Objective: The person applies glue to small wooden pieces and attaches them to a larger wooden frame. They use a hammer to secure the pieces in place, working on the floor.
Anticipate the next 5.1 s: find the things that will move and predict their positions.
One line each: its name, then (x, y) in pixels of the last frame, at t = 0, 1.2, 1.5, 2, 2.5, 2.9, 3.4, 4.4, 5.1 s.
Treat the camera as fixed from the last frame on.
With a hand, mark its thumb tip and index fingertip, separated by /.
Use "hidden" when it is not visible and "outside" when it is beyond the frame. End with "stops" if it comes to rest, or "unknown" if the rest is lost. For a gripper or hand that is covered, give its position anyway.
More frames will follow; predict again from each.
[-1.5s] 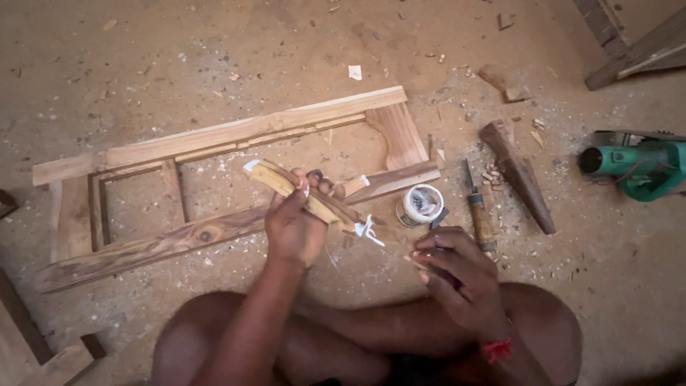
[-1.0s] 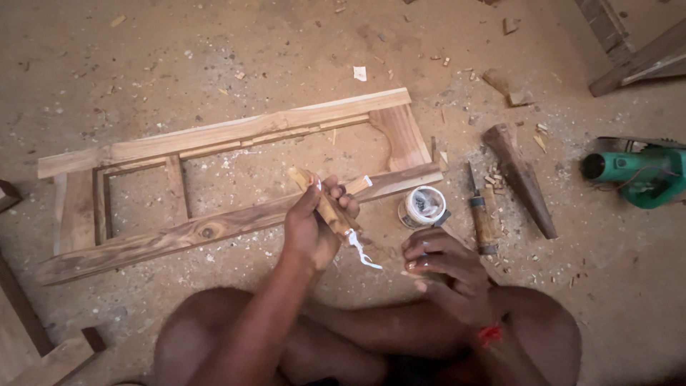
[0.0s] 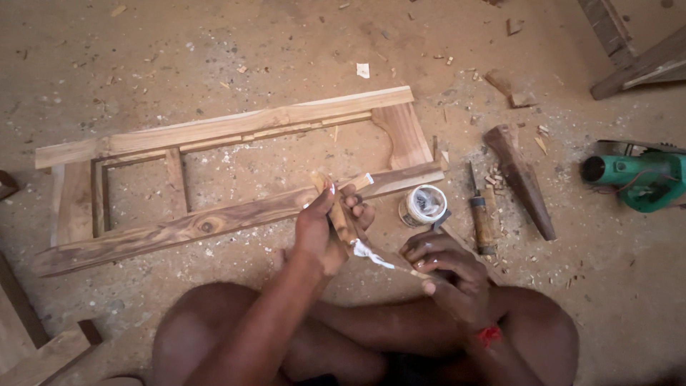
short yellowish wooden slat with dark streaks: (338, 214) (337, 218) (338, 219) (334, 214) (305, 193) (293, 185) (290, 191) stops
short brown wooden slat: (176, 180) (176, 180) (176, 180) (176, 180) (176, 180) (176, 180) (176, 180) (184, 164) (377, 244)
thin flat glue spreader: (399, 266) (391, 270) (404, 265) (384, 283) (410, 251) (427, 231) (433, 236) (424, 229) (445, 245)
left hand: (328, 187)/(350, 193) (322, 188)/(349, 195) (323, 189)/(349, 196) (327, 192)/(341, 191) (323, 162)/(329, 161) (289, 191)/(284, 182) (258, 174)/(252, 176) (186, 201)/(193, 189) (378, 266)/(376, 232)
right hand: (423, 284)/(420, 269) (417, 284)/(410, 275) (428, 282)/(424, 271) (422, 294)/(410, 283) (424, 290)/(414, 268) (439, 250)/(438, 236) (449, 244)/(445, 229) (443, 237)/(433, 220) (456, 268)/(454, 243)

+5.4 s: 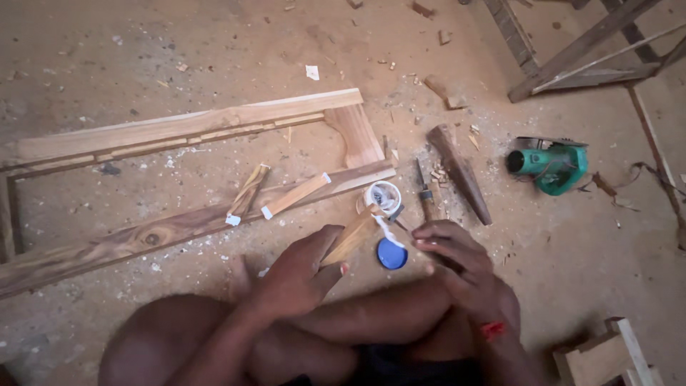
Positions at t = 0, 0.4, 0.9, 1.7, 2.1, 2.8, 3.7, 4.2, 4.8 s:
short brown wooden slat: (343, 244) (356, 255) (340, 293) (345, 300) (345, 307) (356, 280) (362, 260) (371, 266) (320, 244)
thin flat glue spreader: (413, 244) (418, 247) (422, 271) (460, 273) (430, 270) (441, 272) (431, 265) (419, 277) (419, 278)
left hand: (347, 267)/(348, 232) (356, 275)/(357, 246) (359, 299)/(356, 302) (360, 312)/(364, 312) (361, 321)/(364, 309) (364, 297)/(365, 271) (367, 273)/(365, 241) (364, 274)/(373, 236) (314, 235)/(317, 218)
right hand: (425, 263)/(417, 240) (431, 268)/(424, 247) (436, 285)/(429, 269) (479, 282)/(468, 271) (472, 285)/(449, 271) (470, 302)/(457, 277) (438, 292)/(440, 264) (436, 310)/(434, 278) (434, 310)/(429, 277)

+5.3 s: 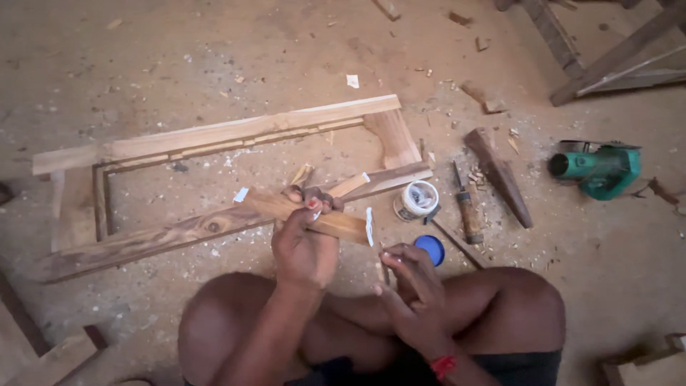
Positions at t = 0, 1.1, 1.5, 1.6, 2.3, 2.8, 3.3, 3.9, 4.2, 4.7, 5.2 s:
short brown wooden slat: (305, 214) (339, 233) (341, 235) (343, 236) (342, 235) (287, 195) (222, 212) (213, 213) stops
thin flat glue spreader: (379, 255) (410, 267) (404, 251) (390, 263) (396, 244) (408, 224) (402, 227) (398, 223) (357, 246) outside outside
left hand: (312, 213)/(296, 198) (331, 205)/(344, 195) (338, 202)/(348, 206) (339, 203)/(349, 205) (339, 208)/(350, 207) (282, 179)/(294, 169) (229, 208)/(222, 202) (273, 226)/(270, 221) (361, 295)/(352, 284) outside outside
right hand: (381, 288)/(387, 261) (432, 295)/(427, 276) (421, 269)/(415, 268) (415, 270)/(408, 268) (409, 272)/(404, 265) (410, 253)/(411, 242) (408, 247)/(409, 226) (410, 242)/(408, 221) (391, 265)/(383, 239) (367, 259)/(360, 248) (382, 248)/(375, 238)

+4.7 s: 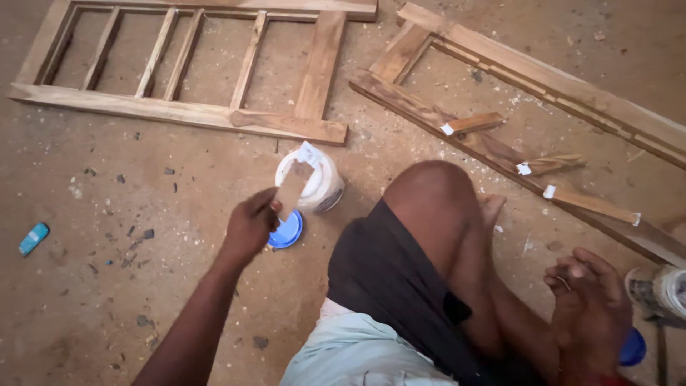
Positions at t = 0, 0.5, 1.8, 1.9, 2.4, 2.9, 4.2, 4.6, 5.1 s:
short yellowish wooden slat with dark streaks: (551, 165) (551, 165) (551, 165) (551, 165) (551, 165) (551, 165) (551, 165) (551, 165) (545, 134)
short brown wooden slat: (473, 123) (473, 123) (462, 94) (462, 93) (455, 99) (462, 95) (468, 88) stops
left hand: (280, 202)/(282, 191) (288, 181)/(277, 181) (457, 99)/(449, 104) (457, 97)/(450, 102) (453, 104)/(446, 104) (457, 97)/(452, 93) (458, 109)/(468, 84) (522, 146)/(517, 132) (530, 141)/(521, 145)
right hand: (576, 272)/(577, 259) (595, 282)/(594, 270) (545, 304)/(545, 293) (545, 306)/(544, 294) (542, 306)/(541, 294) (540, 306)/(538, 295) (540, 294)/(539, 285) (545, 289)/(545, 281) (533, 292)/(532, 284)

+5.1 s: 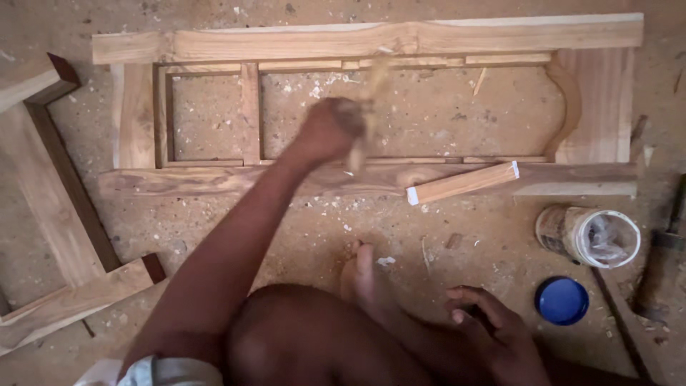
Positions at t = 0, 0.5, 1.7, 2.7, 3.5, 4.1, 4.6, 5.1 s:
short yellowish wooden slat with dark streaks: (368, 116) (346, 114) (352, 111) (351, 110) (354, 111) stops
left hand: (361, 125)/(357, 131) (339, 125)/(339, 128) (365, 132)/(336, 112) (366, 141)/(337, 124) (372, 143)/(342, 120) (369, 142)/(336, 128) (369, 141)/(336, 130) (372, 138)/(346, 113)
right hand: (457, 316)/(452, 298) (452, 313)/(448, 294) (447, 314)/(444, 295) (382, 203)/(363, 161) (488, 173)/(466, 138) (495, 98)/(464, 58) (503, 74)/(475, 57) (583, 227)/(576, 208)

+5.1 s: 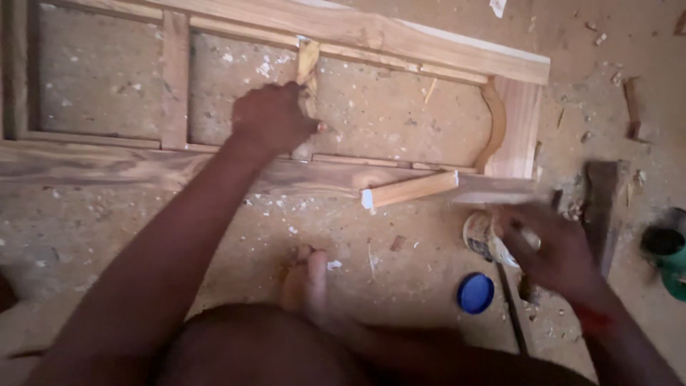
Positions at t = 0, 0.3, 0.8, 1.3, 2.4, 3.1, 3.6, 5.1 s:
short yellowish wooden slat with dark streaks: (307, 99) (289, 98) (298, 101) (304, 98) stops
short light orange wooden slat: (411, 190) (411, 190) (411, 190) (411, 190) (411, 190) (443, 189) (428, 122) (421, 117)
small hammer with wooden handle: (512, 306) (512, 306) (529, 320) (447, 265) (365, 203) (644, 346) (625, 314) (488, 231)
left hand: (321, 132)/(291, 100) (297, 125)/(283, 116) (296, 127)/(264, 103) (304, 125)/(271, 99) (297, 114)/(276, 95) (414, 196)/(413, 165) (403, 123)/(395, 131) (415, 127)/(390, 111)
right hand: (505, 233)/(501, 217) (529, 304)/(524, 293) (518, 292)/(524, 282) (457, 250)/(452, 228) (356, 180)/(325, 150) (535, 289)/(540, 246) (523, 282)/(524, 241) (444, 237)/(455, 199)

